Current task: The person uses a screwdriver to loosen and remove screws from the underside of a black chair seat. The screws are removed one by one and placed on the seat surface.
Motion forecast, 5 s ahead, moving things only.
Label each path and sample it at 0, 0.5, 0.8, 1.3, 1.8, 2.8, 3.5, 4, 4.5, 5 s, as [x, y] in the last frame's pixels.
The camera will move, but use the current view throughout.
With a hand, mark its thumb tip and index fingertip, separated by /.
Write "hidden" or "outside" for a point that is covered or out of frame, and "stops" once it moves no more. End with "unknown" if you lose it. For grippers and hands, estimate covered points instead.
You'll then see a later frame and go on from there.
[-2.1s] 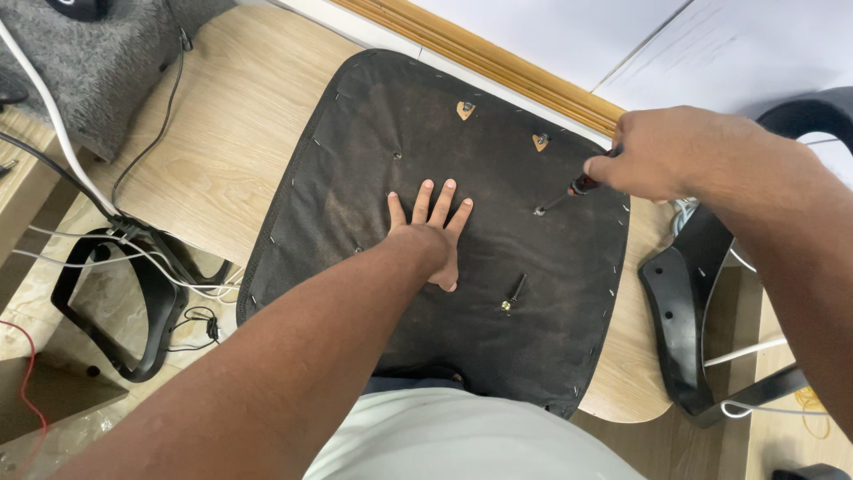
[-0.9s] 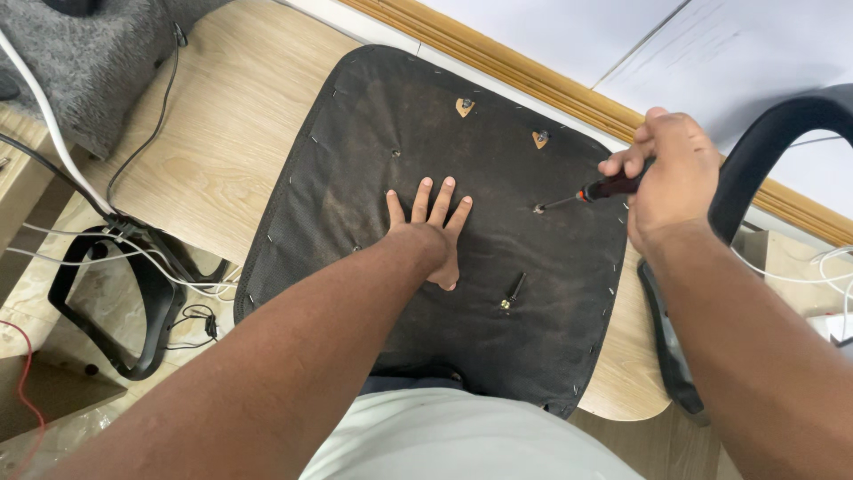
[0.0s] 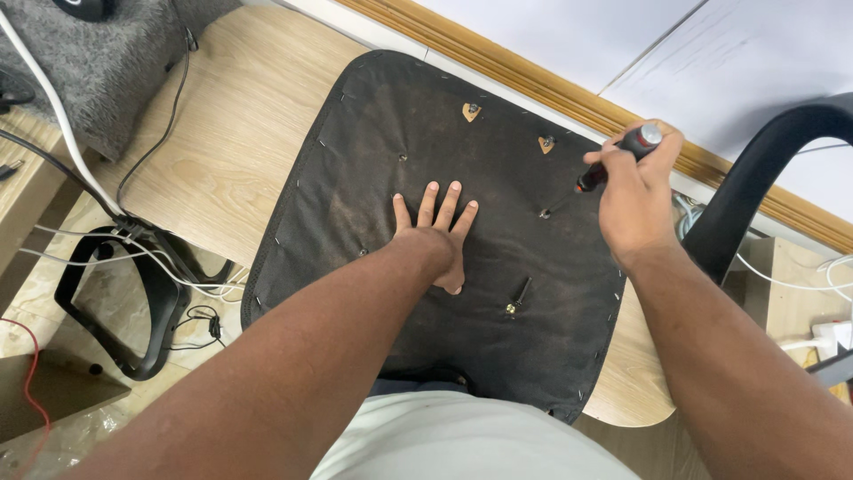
red and black screwdriver: [598, 172] [603, 176] [606, 179] [609, 188] [606, 187] [590, 196] [580, 193] [599, 191] [593, 185] [588, 186]
right hand: [615, 151]/[633, 136] [584, 181]/[610, 150] [624, 148]/[642, 129] [627, 156]/[643, 142] [596, 175]/[616, 178] [600, 202]/[607, 192] [569, 165]/[568, 161] [625, 138]/[658, 115] [620, 152]/[640, 126] [592, 175]/[602, 162]

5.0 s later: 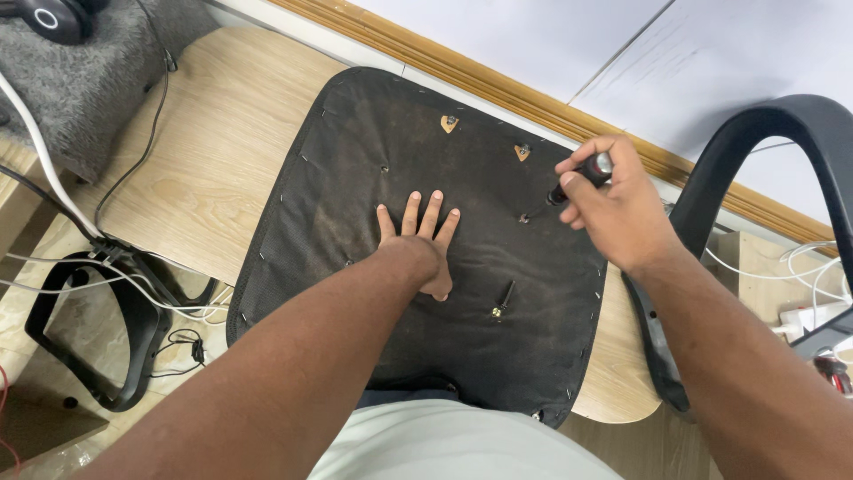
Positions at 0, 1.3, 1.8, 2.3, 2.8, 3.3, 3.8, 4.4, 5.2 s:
red and black screwdriver: [566, 189] [576, 188] [573, 186] [570, 186] [565, 188] [576, 182] [579, 184] [581, 196] [581, 202]
right hand: [569, 178]/[579, 166] [576, 177]/[607, 153] [577, 174]/[584, 163] [577, 174]/[581, 162] [566, 181]/[573, 171] [593, 167]/[604, 148] [595, 172]/[599, 169] [601, 187]/[618, 179] [587, 197]/[603, 193]

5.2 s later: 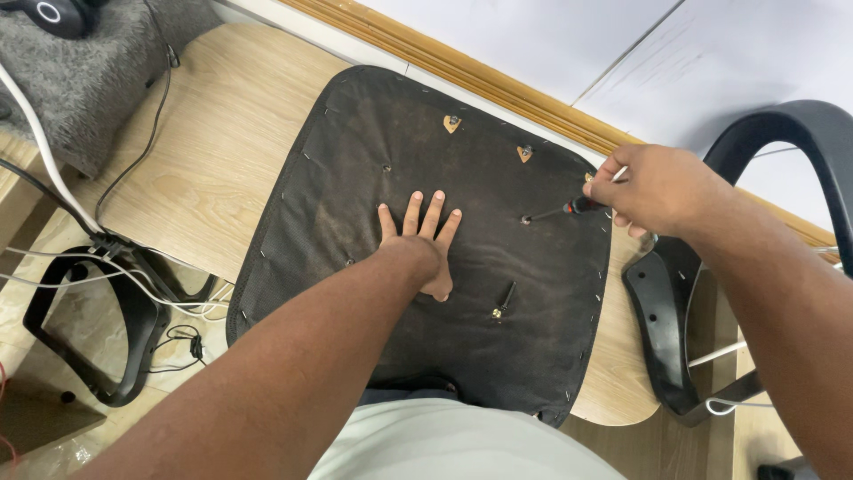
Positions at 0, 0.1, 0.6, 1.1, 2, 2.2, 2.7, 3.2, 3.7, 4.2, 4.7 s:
red and black screwdriver: [582, 204] [582, 213] [574, 203] [574, 218] [569, 195] [573, 194] [570, 188] [576, 186] [579, 188] [580, 202] [570, 200]
right hand: [588, 200]/[604, 196] [595, 222]/[602, 207] [580, 206]/[587, 198] [586, 234]/[580, 211] [585, 187]/[611, 168] [591, 189]/[625, 139] [583, 178]/[602, 147] [590, 165]/[625, 159] [591, 169]/[611, 174] [596, 193]/[612, 184] [573, 190]/[577, 184]

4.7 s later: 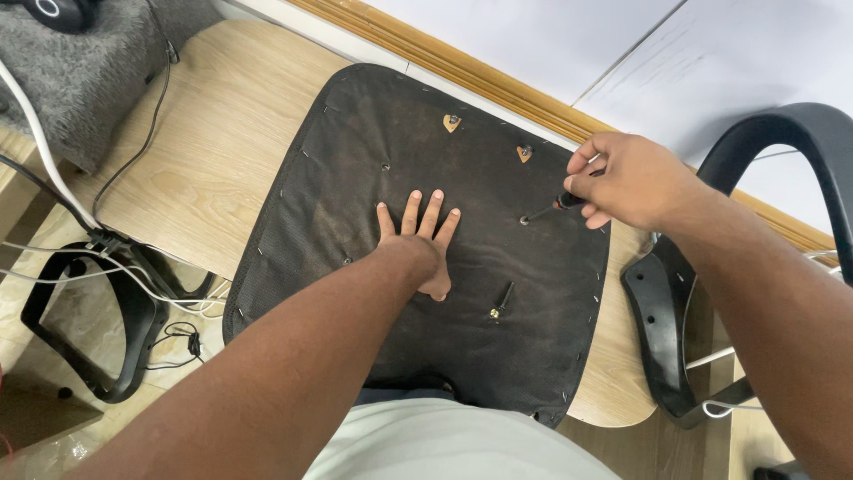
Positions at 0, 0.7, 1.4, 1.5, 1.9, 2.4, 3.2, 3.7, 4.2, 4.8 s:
red and black screwdriver: [568, 199] [569, 203] [570, 208] [571, 208] [570, 214] [571, 211] [570, 173] [567, 189] stops
right hand: [572, 188]/[576, 183] [580, 212]/[585, 205] [579, 145]/[575, 154] [578, 146]/[575, 156] [575, 215]/[565, 195] [576, 184]/[571, 196] [579, 154]/[590, 123] [582, 165]/[606, 140] [584, 174]/[597, 166] [581, 157]/[615, 154]

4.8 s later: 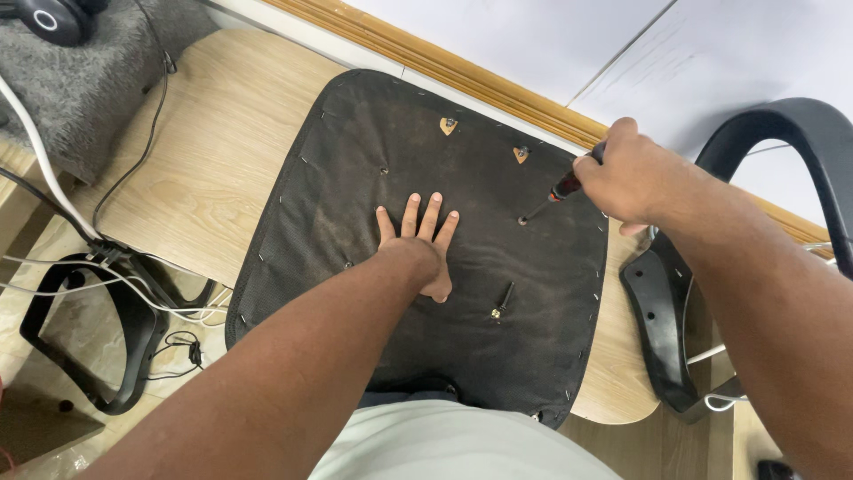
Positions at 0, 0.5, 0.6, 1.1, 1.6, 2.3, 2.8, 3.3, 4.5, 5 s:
right hand: [580, 157]/[614, 154] [599, 188]/[619, 150] [602, 185]/[630, 167] [587, 166]/[614, 144] [603, 177]/[619, 169] [581, 171]/[602, 170] [590, 175]/[622, 164] [593, 173]/[617, 149] [595, 174]/[624, 171] [600, 173]/[631, 163]

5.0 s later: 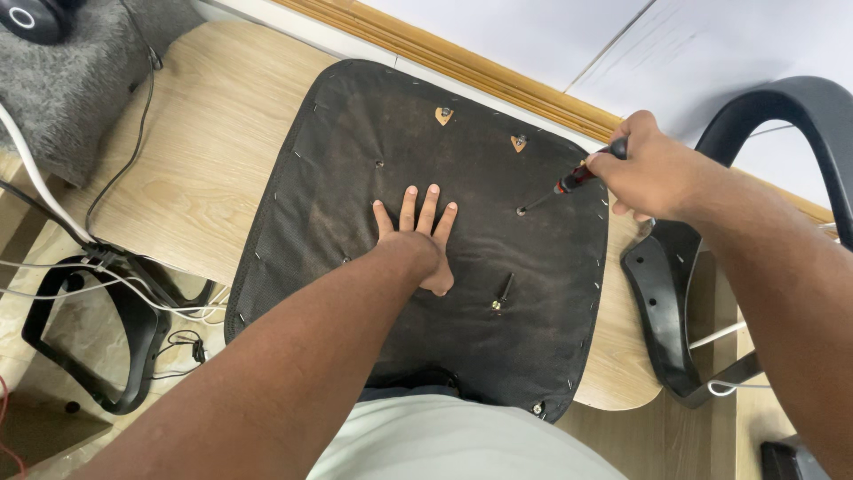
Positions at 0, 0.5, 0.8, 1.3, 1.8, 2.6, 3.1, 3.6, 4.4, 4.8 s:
red and black screwdriver: [574, 177] [561, 174] [569, 184] [577, 191] [571, 186] [574, 194] [562, 197] [573, 189] [549, 201] [551, 212]
right hand: [595, 159]/[626, 148] [562, 151]/[590, 151] [580, 175]/[594, 165] [595, 172]/[613, 172] [585, 152]/[591, 158] [593, 161]/[595, 177] [569, 201]/[578, 179] [602, 192]/[593, 175] [552, 206]/[563, 192] [556, 221]/[567, 208]

